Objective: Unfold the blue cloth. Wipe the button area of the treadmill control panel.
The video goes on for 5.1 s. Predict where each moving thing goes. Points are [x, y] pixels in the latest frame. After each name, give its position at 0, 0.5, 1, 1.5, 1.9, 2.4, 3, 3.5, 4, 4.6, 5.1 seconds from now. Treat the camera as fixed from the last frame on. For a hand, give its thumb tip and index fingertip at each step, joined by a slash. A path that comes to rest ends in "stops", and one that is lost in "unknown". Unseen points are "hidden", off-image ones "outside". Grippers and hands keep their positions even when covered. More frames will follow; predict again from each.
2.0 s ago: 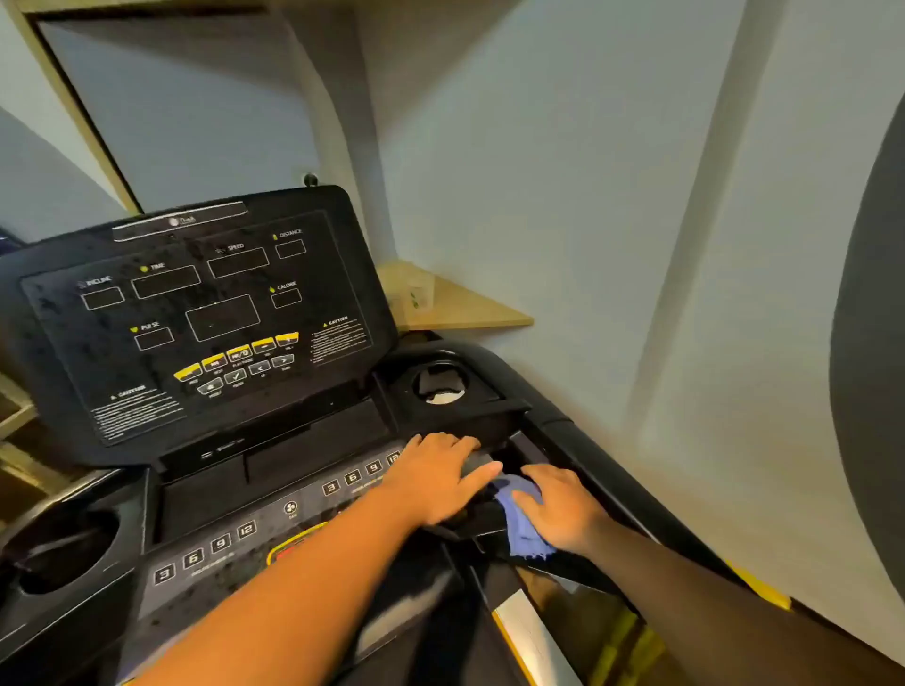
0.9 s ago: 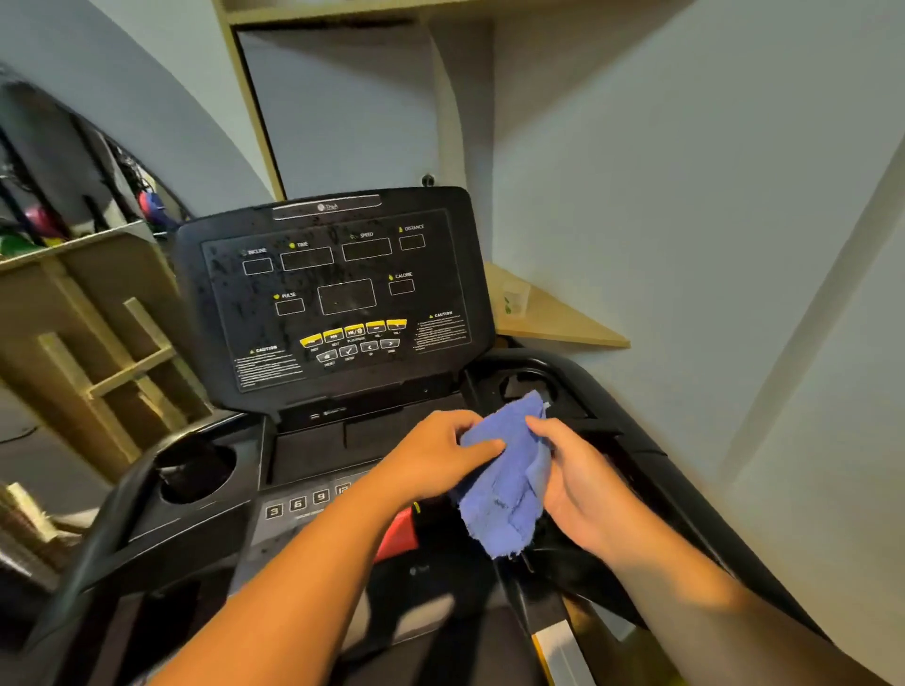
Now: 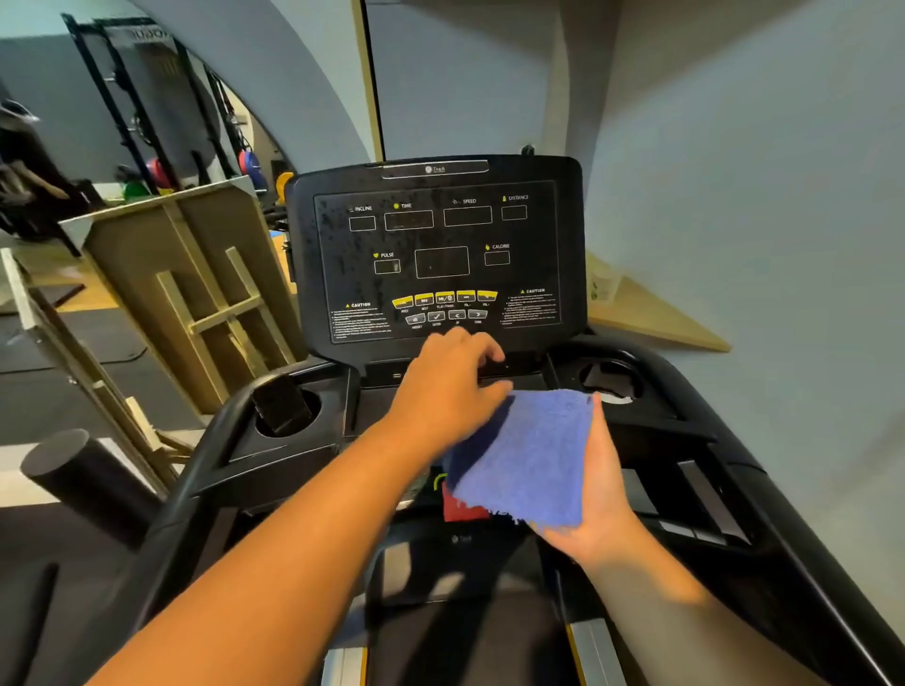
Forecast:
blue cloth: [526, 457] [522, 454] [505, 405] [431, 472] [375, 491] [407, 486] [477, 457] [512, 450] [529, 450] [490, 465] [530, 475]
left hand: [512, 385]/[502, 364] [508, 491]/[522, 476] [264, 517]/[273, 513] [265, 524]/[285, 548] [267, 523]/[292, 550] [271, 526]/[262, 583] stops
right hand: [577, 400]/[512, 406] [526, 432]/[517, 439] [486, 423]/[518, 400] [415, 518]/[411, 446] [369, 546]/[358, 481] [405, 534]/[390, 472] [455, 474]/[447, 436] [479, 453]/[479, 418] [483, 471]/[511, 426] [467, 502]/[462, 456] [508, 515]/[512, 460]

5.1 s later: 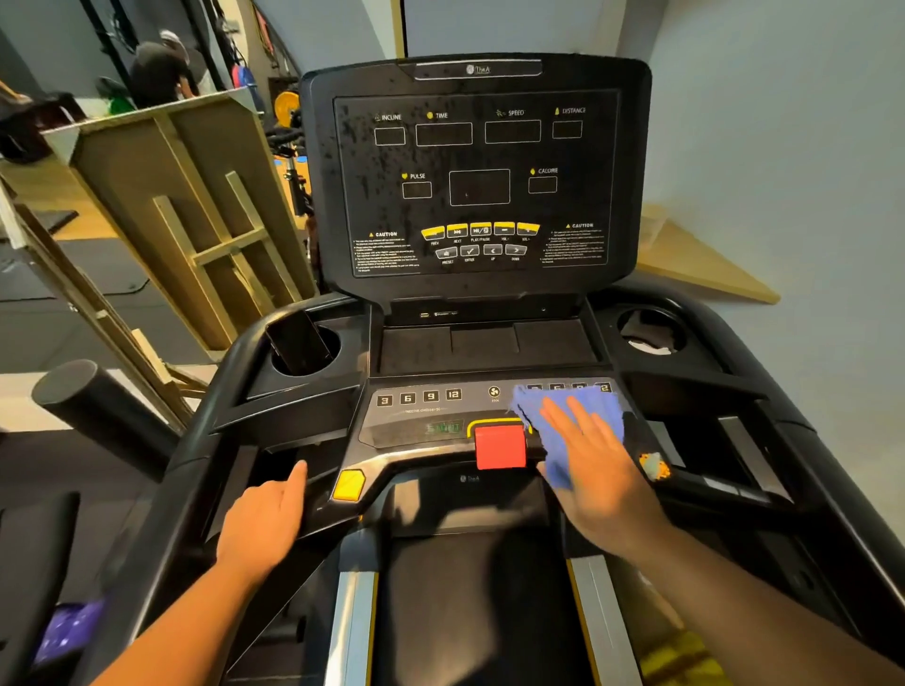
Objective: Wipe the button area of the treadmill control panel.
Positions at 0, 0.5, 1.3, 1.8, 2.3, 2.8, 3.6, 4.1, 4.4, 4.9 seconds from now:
blue cloth: [571, 426] [586, 415] [463, 430] [409, 438] [421, 442] [442, 435] [454, 425] [485, 428] [529, 397] [565, 386]
right hand: [545, 465]/[552, 410] [557, 450]/[570, 400] [446, 474]/[442, 420] [405, 487]/[389, 431] [420, 495]/[404, 434] [430, 483]/[424, 424] [449, 475]/[434, 419] [478, 479]/[467, 422] [489, 426]/[502, 383] [514, 405]/[552, 361]

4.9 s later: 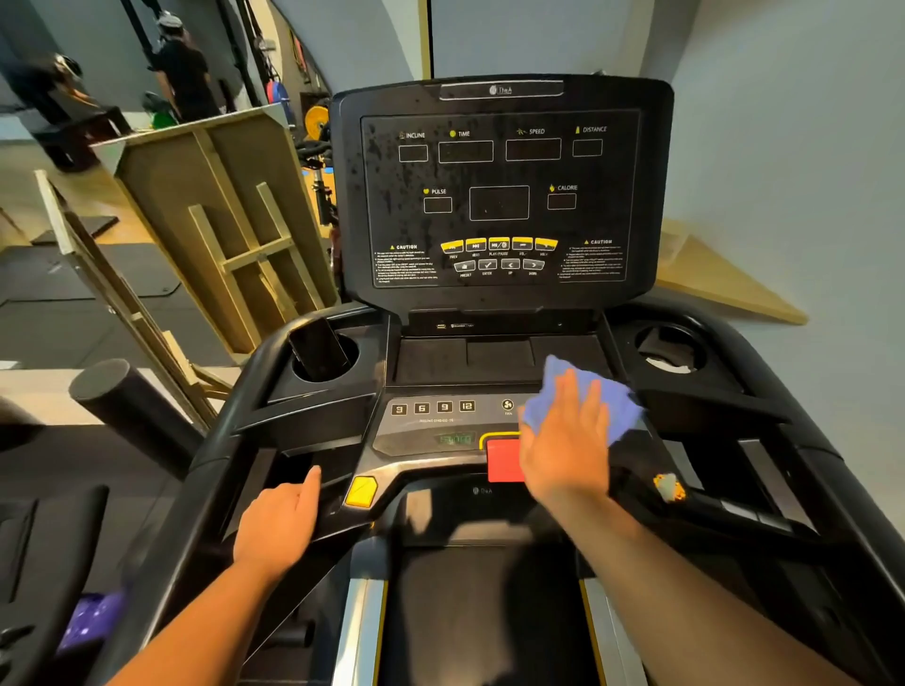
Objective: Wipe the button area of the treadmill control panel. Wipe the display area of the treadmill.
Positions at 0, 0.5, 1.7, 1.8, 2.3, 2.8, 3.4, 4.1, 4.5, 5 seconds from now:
blue cloth: [580, 402] [448, 433] [626, 429] [630, 428] [417, 452] [443, 422] [514, 132] [380, 166] [362, 167] [375, 152]
left hand: [312, 469]/[307, 526] [310, 469]/[310, 524] [310, 472]/[312, 523] [308, 472]/[310, 520] [312, 470]/[317, 498] [323, 387]/[330, 391] [353, 352]/[346, 384] [352, 350]/[348, 378] stops
right hand: [528, 419]/[566, 376] [453, 480]/[428, 426] [601, 455]/[615, 412] [592, 457]/[632, 416] [392, 483]/[390, 427] [467, 392]/[449, 401] [497, 119]/[497, 142] [386, 213]/[363, 159] [366, 214]/[341, 163] [377, 200]/[357, 142]

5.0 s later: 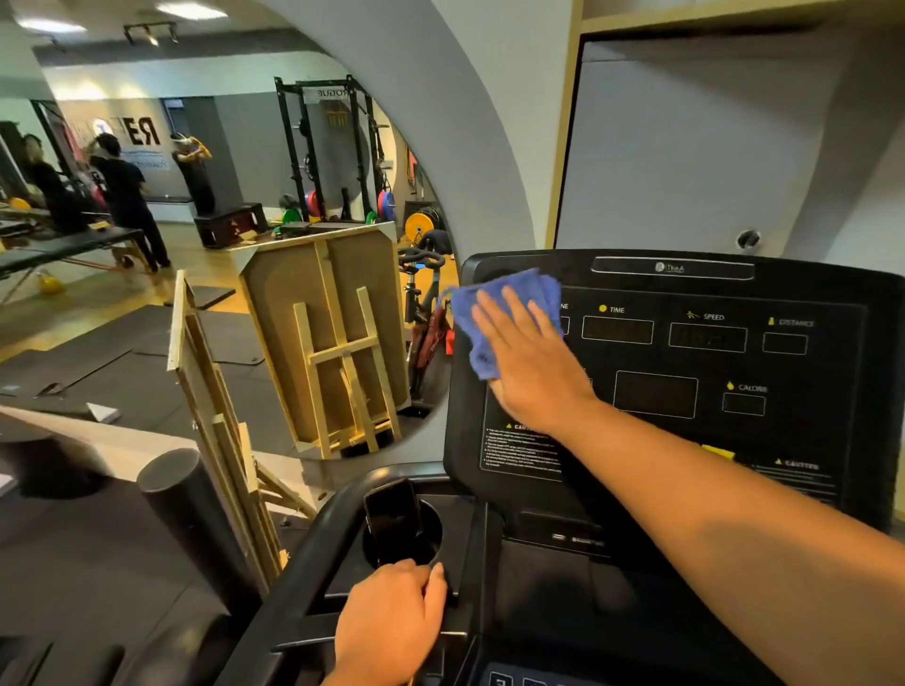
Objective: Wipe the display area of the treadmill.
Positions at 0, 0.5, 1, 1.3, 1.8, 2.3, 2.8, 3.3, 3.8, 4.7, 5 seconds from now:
blue cloth: [505, 317] [553, 304] [583, 279] [564, 359] [584, 434] [661, 484] [658, 483] [630, 501] [583, 484] [720, 380] [662, 400]
left hand: [443, 558]/[432, 583] [443, 553]/[433, 595] [443, 562]/[425, 612] [443, 562]/[428, 603] [439, 563]/[427, 601] [440, 563]/[431, 600] [440, 562]/[431, 604] [440, 563]/[429, 611] [440, 563]/[431, 608] [442, 559]/[431, 610] [443, 559]/[428, 597]
right hand: [498, 367]/[487, 305] [536, 357]/[536, 292] [557, 327]/[567, 262] [543, 411]/[541, 343] [557, 490]/[558, 418] [652, 541]/[647, 463] [662, 535]/[637, 469] [644, 553]/[599, 494] [598, 536]/[559, 486] [664, 409]/[696, 357] [636, 445]/[637, 384]

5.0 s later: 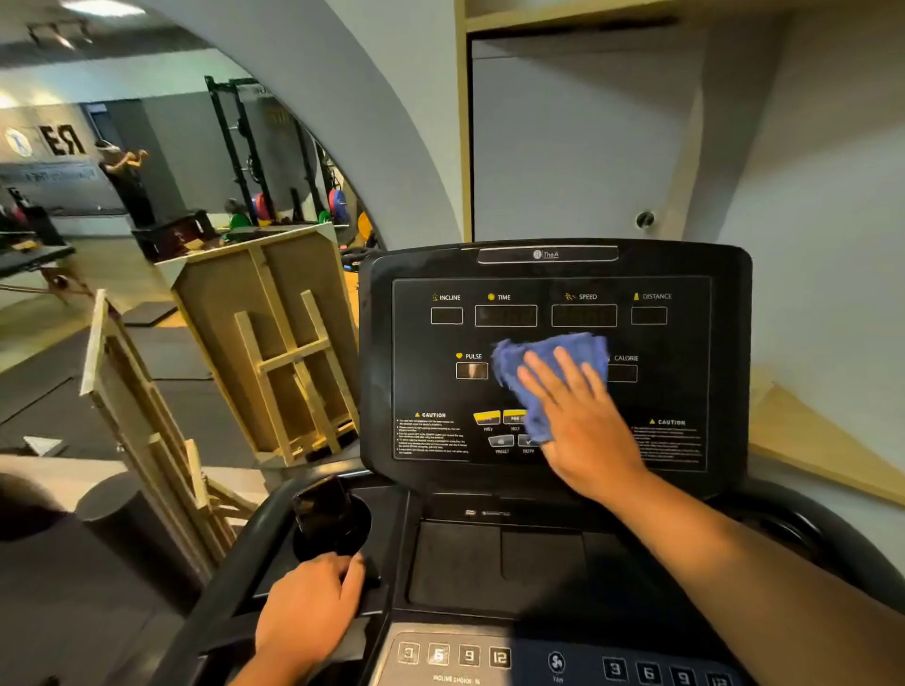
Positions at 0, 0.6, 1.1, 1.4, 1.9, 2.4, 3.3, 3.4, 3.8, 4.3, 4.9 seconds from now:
blue cloth: [552, 376] [610, 290] [606, 296] [594, 273] [472, 255] [454, 286] [607, 340] [657, 310] [691, 289] [696, 376] [635, 470]
left hand: [360, 547]/[351, 583] [363, 541]/[360, 578] [363, 542]/[360, 572] [364, 543]/[361, 570] [363, 543]/[353, 583] [362, 543]/[355, 581] [362, 545]/[361, 574] [363, 546]/[364, 574] [364, 541]/[369, 568] [363, 545]/[364, 572] [360, 549]/[357, 593]
right hand: [534, 420]/[528, 364] [557, 307]/[592, 264] [547, 314]/[581, 274] [546, 306]/[576, 259] [448, 301]/[451, 242] [446, 342]/[435, 280] [579, 386]/[579, 325] [615, 352]/[630, 296] [647, 331]/[659, 277] [655, 418]/[671, 356] [627, 523]/[604, 465]

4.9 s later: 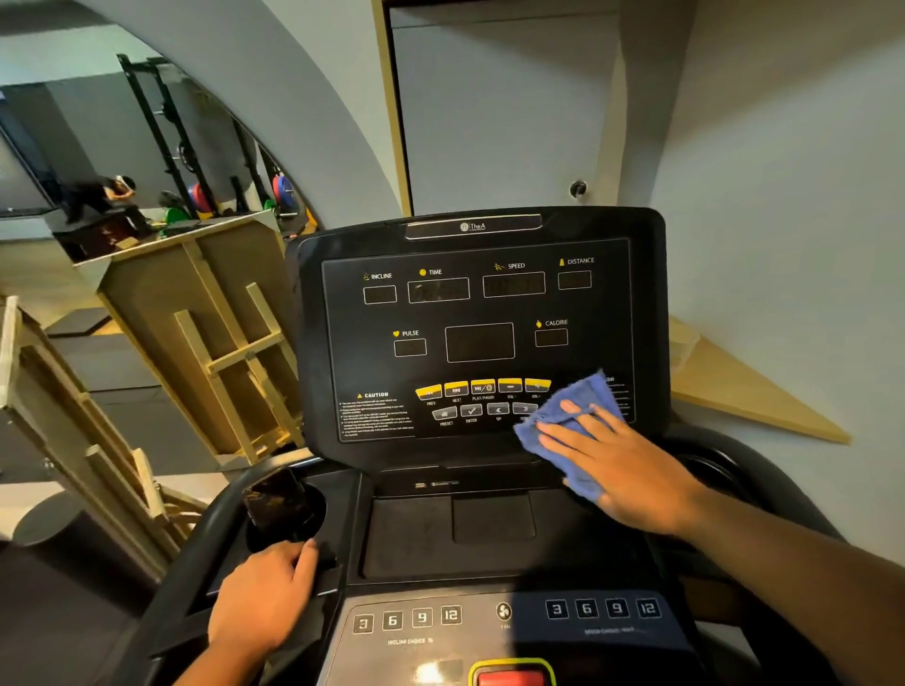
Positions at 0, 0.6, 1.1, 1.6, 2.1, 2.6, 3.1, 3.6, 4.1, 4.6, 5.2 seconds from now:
blue cloth: [573, 429] [539, 430] [407, 430] [398, 426] [422, 393] [462, 287] [461, 255] [521, 349] [611, 351] [360, 405] [351, 349]
left hand: [311, 534]/[312, 576] [312, 534]/[313, 573] [311, 536]/[307, 580] [311, 533]/[305, 580] [309, 532]/[303, 576] [314, 529]/[308, 565] [312, 528]/[309, 558] [316, 528]/[310, 559] [313, 530]/[311, 566] [315, 531]/[311, 566] [315, 522]/[319, 540]
right hand: [568, 478]/[544, 427] [545, 476]/[505, 439] [411, 469]/[381, 445] [403, 470]/[372, 439] [420, 444]/[396, 392] [429, 329]/[437, 274] [436, 304]/[437, 244] [486, 392]/[493, 333] [567, 386]/[590, 330] [381, 442]/[338, 411] [363, 398]/[327, 366]

